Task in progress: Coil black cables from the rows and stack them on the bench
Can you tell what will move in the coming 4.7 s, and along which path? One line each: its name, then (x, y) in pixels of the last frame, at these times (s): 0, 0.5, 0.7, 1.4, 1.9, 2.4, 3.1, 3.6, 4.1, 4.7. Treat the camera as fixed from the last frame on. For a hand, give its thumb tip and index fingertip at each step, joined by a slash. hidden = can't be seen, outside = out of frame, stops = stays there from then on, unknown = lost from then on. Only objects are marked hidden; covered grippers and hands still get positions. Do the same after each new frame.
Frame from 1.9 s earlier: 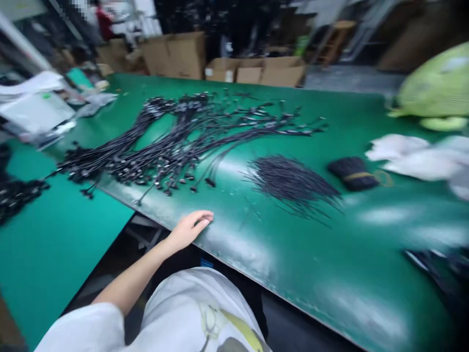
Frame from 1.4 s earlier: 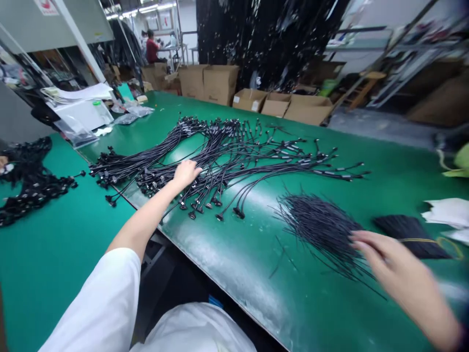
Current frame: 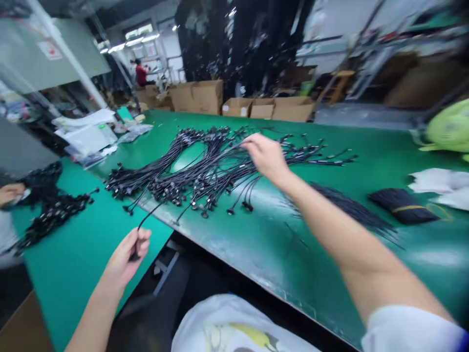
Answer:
black cable with connectors: (196, 173) (239, 237) (224, 222) (237, 229) (228, 221) (249, 238) (258, 250) (255, 261) (268, 269) (282, 277)
left hand: (144, 226)/(144, 234) (233, 250)/(239, 256) (201, 224)/(211, 228) (229, 222)/(237, 222) (213, 215)/(222, 215) (253, 250)/(249, 257) (253, 248)/(249, 263) (265, 287)/(265, 287) (278, 297)/(270, 304) (277, 272)/(284, 293)
right hand: (247, 148)/(244, 150) (243, 239)/(253, 238) (280, 228)/(279, 225) (270, 264)/(273, 267) (296, 253)/(292, 253) (249, 260)/(253, 263) (269, 231)/(259, 241) (270, 257)/(248, 243) (265, 240)/(260, 259) (301, 242)/(281, 257)

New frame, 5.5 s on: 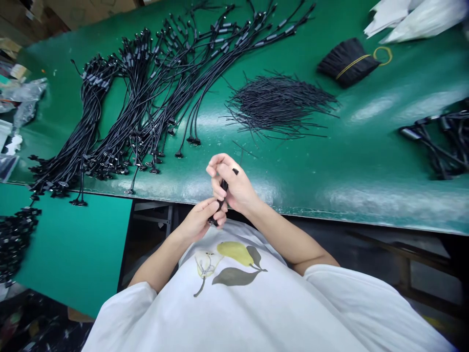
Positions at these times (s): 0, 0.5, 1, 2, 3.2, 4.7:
black cable with connectors: (221, 197) (229, 187) (226, 204) (239, 177) (202, 175) (227, 173)
black twist tie: hidden hidden hidden (316, 139) (203, 178) (227, 178)
left hand: (220, 202)/(223, 211) (223, 199)/(225, 208) (225, 204)/(219, 212) (239, 180)/(242, 174) (199, 172)/(215, 165) (224, 177)/(229, 177)
right hand: (219, 167)/(216, 168) (230, 182)/(228, 177) (228, 206)/(231, 204) (316, 138)/(314, 145) (207, 180)/(211, 186) (232, 186)/(225, 177)

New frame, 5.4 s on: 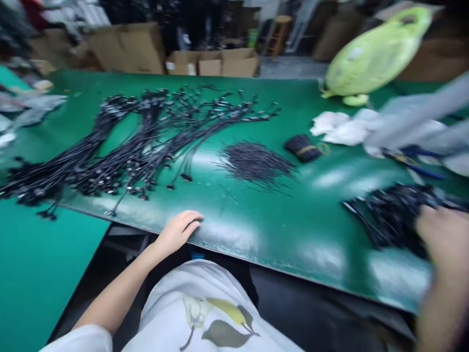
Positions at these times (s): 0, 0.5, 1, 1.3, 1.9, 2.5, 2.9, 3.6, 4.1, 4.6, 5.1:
black cable with connectors: hidden hidden (134, 161) (153, 148) (165, 214) (150, 200) (181, 229) (183, 226) (178, 229) (188, 241) (194, 233)
left hand: (195, 223)/(201, 220) (135, 143)/(136, 142) (90, 199)/(99, 198) (59, 209)/(68, 215) (172, 237)/(180, 231) (127, 199)/(144, 199) (179, 248)/(181, 250) (170, 233)/(174, 239) (175, 236)/(184, 240) (188, 250)/(198, 258) (195, 240)/(198, 249)

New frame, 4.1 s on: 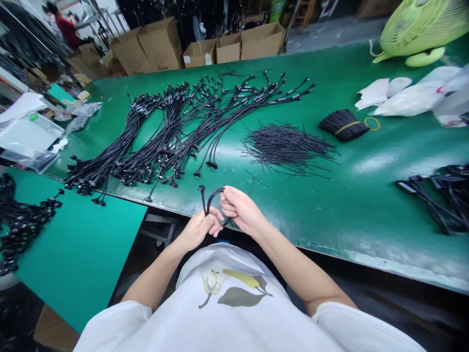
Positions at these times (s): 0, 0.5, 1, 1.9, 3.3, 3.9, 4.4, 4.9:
black cable with connectors: (215, 206) (226, 216) (231, 209) (236, 227) (238, 203) (235, 202) (231, 218) (218, 193)
black twist tie: hidden hidden hidden hidden (320, 159) hidden hidden (218, 193)
left hand: (213, 212)/(220, 218) (226, 224)/(233, 235) (232, 215)/(234, 225) (238, 228)/(232, 235) (242, 205)/(243, 212) (234, 206)/(238, 214) (232, 224)/(234, 223) (217, 190)/(227, 184)
right hand: (224, 189)/(225, 201) (229, 183)/(213, 186) (224, 178)/(226, 187) (243, 225)/(247, 229) (316, 164)/(313, 164) (233, 216)/(231, 212) (232, 219)/(239, 220) (220, 192)/(221, 199)

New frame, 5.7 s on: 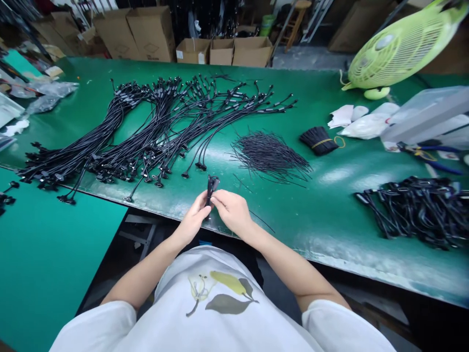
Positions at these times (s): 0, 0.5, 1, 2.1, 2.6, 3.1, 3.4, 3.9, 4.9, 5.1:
black cable with connectors: (210, 195) (214, 198) (235, 211) (388, 205) hidden hidden hidden hidden hidden hidden
black cable with connectors: hidden hidden hidden hidden hidden (174, 150) (167, 139) (172, 134) (175, 203) (146, 190)
black twist tie: (210, 198) (212, 200) (235, 211) hidden hidden hidden hidden hidden hidden hidden
left hand: (212, 205)/(213, 192) (220, 201)/(219, 198) (236, 220)/(237, 223) (253, 192)/(260, 185) (174, 162)/(176, 159) (157, 209)/(158, 214) (129, 228)/(134, 233) (131, 219)/(136, 222) (142, 207)/(154, 212) (114, 193)/(126, 182)
right hand: (214, 198)/(214, 205) (230, 191)/(225, 186) (246, 191)/(237, 183) (372, 200)/(375, 185) unknown

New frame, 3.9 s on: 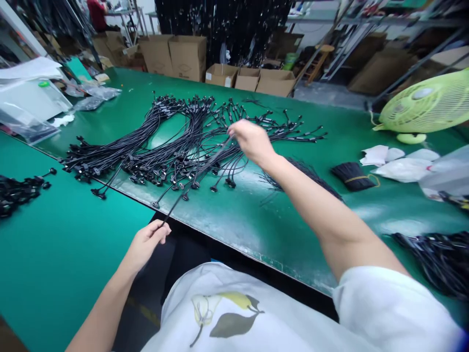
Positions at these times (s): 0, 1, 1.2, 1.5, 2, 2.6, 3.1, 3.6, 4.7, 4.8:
black cable with connectors: (220, 149) (218, 218) (190, 199) (205, 202) (232, 222) (231, 241) (250, 245) (232, 248) (236, 218) (248, 225)
left hand: (167, 225)/(169, 229) (192, 216)/(201, 224) (166, 198)/(175, 189) (194, 195)/(200, 197) (228, 223)/(227, 237) (244, 257)/(241, 253) (248, 246)/(252, 257) (245, 240)/(239, 252) (243, 225)/(237, 232) (251, 228)/(245, 235)
right hand: (232, 135)/(227, 138) (261, 197)/(256, 193) (268, 200)/(260, 196) (247, 240)/(253, 246) (236, 212)/(234, 212) (233, 222)/(225, 225) (243, 213)/(241, 215) (248, 237)/(237, 228) (308, 219)/(307, 216) (324, 226)/(324, 227)

